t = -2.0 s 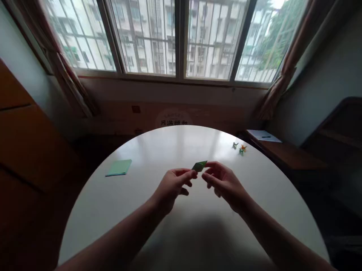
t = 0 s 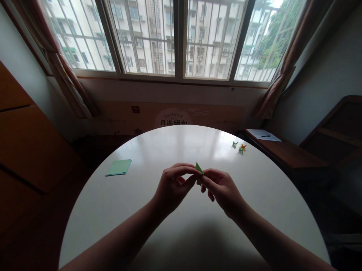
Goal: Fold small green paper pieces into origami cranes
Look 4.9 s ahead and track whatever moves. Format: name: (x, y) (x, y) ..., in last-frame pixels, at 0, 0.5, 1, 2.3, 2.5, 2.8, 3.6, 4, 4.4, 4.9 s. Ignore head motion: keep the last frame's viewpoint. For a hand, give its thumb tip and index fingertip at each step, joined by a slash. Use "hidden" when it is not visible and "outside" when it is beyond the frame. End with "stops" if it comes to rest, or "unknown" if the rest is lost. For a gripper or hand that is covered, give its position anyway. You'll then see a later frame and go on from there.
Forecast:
left hand: (198, 177)/(201, 175) (198, 176)/(195, 173) (196, 170)/(191, 169) (197, 173)/(197, 177) (198, 174)/(197, 177) (198, 175)/(198, 178) (192, 167)/(192, 169) (196, 172)/(196, 174) (196, 174)/(197, 176) (198, 174)/(198, 178)

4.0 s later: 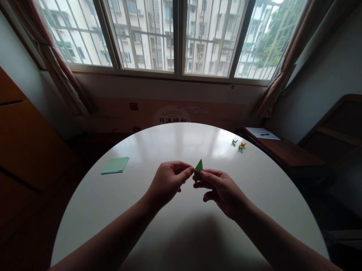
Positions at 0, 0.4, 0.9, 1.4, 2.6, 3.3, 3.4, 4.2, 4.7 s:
folded green origami paper: (199, 170) (196, 172) (196, 172) (196, 172) (195, 169) (194, 176) (195, 176) (194, 176) (201, 174)
left hand: (195, 170)/(195, 173) (195, 172)/(195, 175) (196, 173)/(197, 177) (195, 172)/(196, 178) (195, 170)/(195, 176) (199, 176)/(196, 182) (199, 176)/(196, 182) (199, 176)/(196, 184) (200, 176)/(199, 182)
right hand: (199, 172)/(193, 175) (197, 174)/(192, 176) (198, 173)/(194, 177) (196, 175)/(193, 175) (198, 173)/(196, 174) (196, 177)/(195, 180) (196, 177)/(195, 181) (196, 176)/(197, 179) (203, 172)/(202, 176)

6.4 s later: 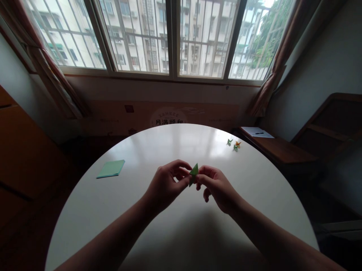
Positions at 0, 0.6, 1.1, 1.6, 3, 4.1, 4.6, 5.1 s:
left hand: (192, 179)/(192, 173) (188, 180)/(189, 183) (187, 182)/(190, 185) (184, 173)/(185, 175) (192, 177)/(191, 185) (190, 172)/(191, 174) (188, 177)/(189, 174) (193, 177)/(191, 175)

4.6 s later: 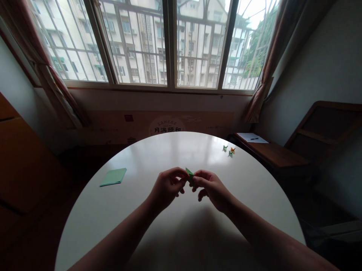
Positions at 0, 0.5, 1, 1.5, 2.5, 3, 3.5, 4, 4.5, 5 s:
left hand: (187, 181)/(188, 179) (191, 181)/(189, 180) (187, 181)/(189, 177) (188, 177)/(188, 177) (191, 180)/(190, 179) (186, 182)/(187, 183) (188, 182)/(189, 182) (185, 177)/(187, 176) (192, 177)/(193, 172) (193, 179)/(191, 173)
right hand: (192, 179)/(192, 181) (192, 177)/(191, 179) (192, 176)/(191, 179) (190, 178)/(186, 178) (191, 178)/(186, 176) (189, 182)/(185, 178) (191, 179)/(188, 178) (193, 178)/(193, 171) (195, 175)/(195, 170) (193, 179)/(192, 177)

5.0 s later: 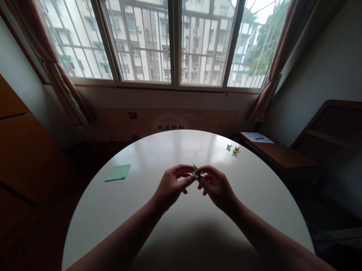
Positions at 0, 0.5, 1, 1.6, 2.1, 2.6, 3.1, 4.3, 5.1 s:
left hand: (197, 177)/(195, 171) (197, 179)/(195, 170) (199, 179)/(196, 171) (197, 179)/(196, 172) (190, 177)/(195, 171) (191, 176)/(192, 171) (192, 177)/(192, 172) (195, 173)/(194, 167) (193, 173)/(195, 169)
right hand: (196, 177)/(195, 175) (197, 177)/(196, 175) (200, 173)/(199, 173) (199, 174)/(199, 174) (200, 175)/(197, 168) (199, 177)/(195, 170) (200, 177)/(197, 169) (195, 181)/(194, 175) (197, 178)/(194, 171)

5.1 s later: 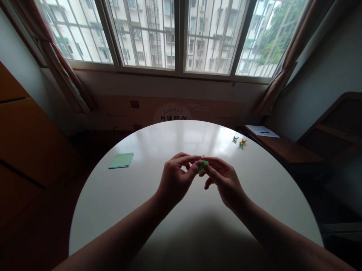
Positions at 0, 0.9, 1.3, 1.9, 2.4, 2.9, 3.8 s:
left hand: (200, 163)/(202, 159) (205, 165)/(203, 155) (202, 163)/(199, 153) (202, 166)/(198, 164) (202, 165)/(195, 160) (202, 166)/(197, 154) (199, 171)/(203, 166)
right hand: (205, 168)/(201, 161) (206, 165)/(206, 166) (208, 164)/(205, 167) (206, 164)/(206, 165) (206, 167)/(205, 159) (202, 169)/(205, 156) (199, 176)/(204, 166)

